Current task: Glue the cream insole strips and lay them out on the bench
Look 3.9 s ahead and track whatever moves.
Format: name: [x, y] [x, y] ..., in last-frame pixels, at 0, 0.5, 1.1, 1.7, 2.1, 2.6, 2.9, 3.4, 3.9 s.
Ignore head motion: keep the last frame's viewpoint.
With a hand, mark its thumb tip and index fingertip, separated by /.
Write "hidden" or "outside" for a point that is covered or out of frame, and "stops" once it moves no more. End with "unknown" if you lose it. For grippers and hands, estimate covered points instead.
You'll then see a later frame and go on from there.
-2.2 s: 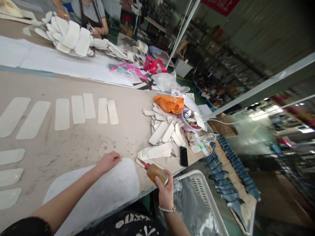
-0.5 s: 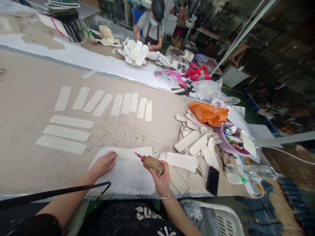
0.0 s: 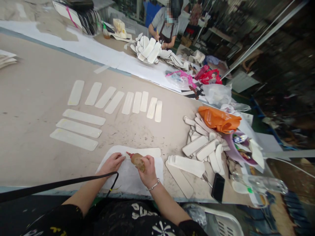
glue squeeze bottle with red nozzle: [138, 161] [148, 161] [167, 160] [165, 169] [142, 163] [138, 167] [151, 167] [159, 167] [140, 166]
right hand: [140, 166]/[140, 159] [151, 168]/[149, 160] [168, 165]/[170, 159] [166, 174]/[169, 167] [144, 169]/[144, 161] [142, 174]/[139, 166] [155, 174]/[152, 166] [162, 174]/[160, 166] [143, 173]/[140, 166]

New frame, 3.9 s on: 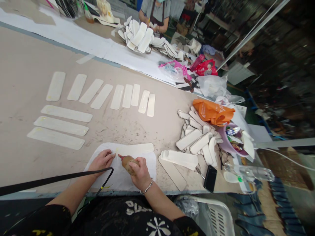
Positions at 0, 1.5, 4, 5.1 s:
glue squeeze bottle with red nozzle: [129, 164] [148, 157] [162, 162] [206, 197]
cream insole strip: [134, 149] [132, 149] [61, 154] [61, 154]
cream insole strip: hidden hidden [184, 155] [193, 164]
left hand: [113, 159]/[115, 156] [116, 156]/[114, 160] [109, 137]/[109, 139] [163, 154]/[161, 156]
right hand: [133, 171]/[128, 164] [149, 163]/[149, 156] [162, 167]/[170, 162] [207, 202]/[215, 200]

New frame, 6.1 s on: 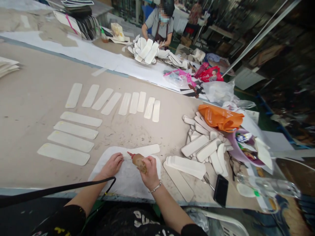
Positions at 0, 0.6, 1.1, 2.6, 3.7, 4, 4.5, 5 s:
glue squeeze bottle with red nozzle: [139, 163] [146, 161] [164, 157] [159, 164] [153, 165] [162, 163] [144, 166] [146, 163]
right hand: [142, 168]/[142, 160] [150, 167]/[147, 159] [165, 162]/[166, 155] [161, 170]/[162, 162] [156, 172]/[154, 164] [164, 170]/[163, 162] [148, 173]/[145, 165] [150, 170]/[148, 162]

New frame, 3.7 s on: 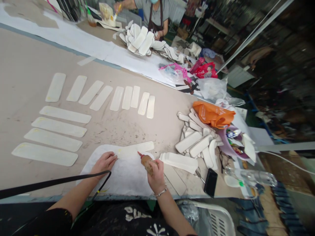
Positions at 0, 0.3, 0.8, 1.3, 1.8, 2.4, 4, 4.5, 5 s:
glue squeeze bottle with red nozzle: [147, 163] [156, 161] [138, 165] [139, 161] [172, 166] [192, 186] [187, 186] [190, 190] hidden
cream insole strip: [135, 149] [135, 149] [134, 149] [134, 150] [140, 149] [171, 102] [160, 105] stops
left hand: [116, 160]/[117, 158] [116, 159]/[117, 158] [116, 159]/[117, 158] [117, 158]/[117, 159] [123, 154]/[122, 157] [168, 94]/[164, 95] [162, 117]/[160, 116] [161, 117]/[160, 117] [163, 118]/[162, 118]
right hand: [151, 170]/[148, 163] [158, 168]/[157, 160] [142, 171]/[139, 164] [144, 169]/[142, 161] [171, 169]/[178, 165] [193, 188]/[200, 187] [187, 190]/[196, 189] [192, 194]/[197, 193] unknown

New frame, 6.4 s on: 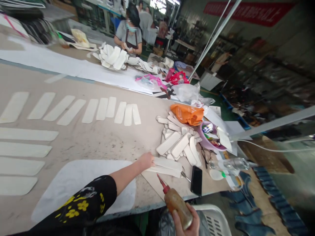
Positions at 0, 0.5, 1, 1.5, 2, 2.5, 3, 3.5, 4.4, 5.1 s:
glue squeeze bottle with red nozzle: [177, 206] [169, 195] [177, 205] [171, 201] [175, 202] [142, 184] [108, 176] [94, 179] [127, 166] [93, 183]
cream insole strip: [167, 163] [164, 166] [165, 164] [164, 165] [158, 161] [102, 164] [97, 165] [100, 163] [100, 163] [98, 163]
cream insole strip: hidden hidden hidden hidden [162, 167] [140, 150] stops
left hand: [156, 163]/[152, 161] [134, 159]/[133, 160] [151, 163]/[151, 165] [150, 163]/[149, 165] [145, 158]/[145, 159] [86, 175]/[85, 177] [77, 182]/[84, 176] [79, 183]/[85, 179] stops
right hand: [177, 211]/[186, 206] [169, 201]/[178, 194] [178, 212]/[188, 205] [172, 208]/[183, 201] [175, 209]/[186, 203] [141, 189]/[151, 180] [107, 182]/[113, 171] [100, 184]/[93, 178] [131, 172]/[130, 164] [100, 190]/[91, 181]

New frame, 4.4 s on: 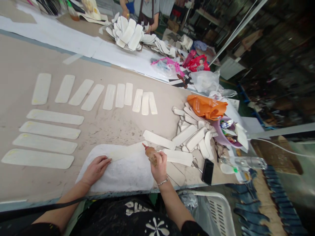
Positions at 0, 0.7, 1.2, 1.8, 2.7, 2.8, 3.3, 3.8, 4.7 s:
glue squeeze bottle with red nozzle: [151, 154] [123, 166] [142, 161] [133, 166] [150, 153] [154, 154] [143, 162] [145, 158] [161, 165]
right hand: [154, 160]/[154, 153] [128, 172]/[122, 165] [147, 169]/[142, 162] [138, 173]/[133, 168] [153, 160]/[150, 152] [157, 160]/[155, 152] [147, 169]/[144, 161] [148, 165]/[146, 157] [161, 170]/[167, 165]

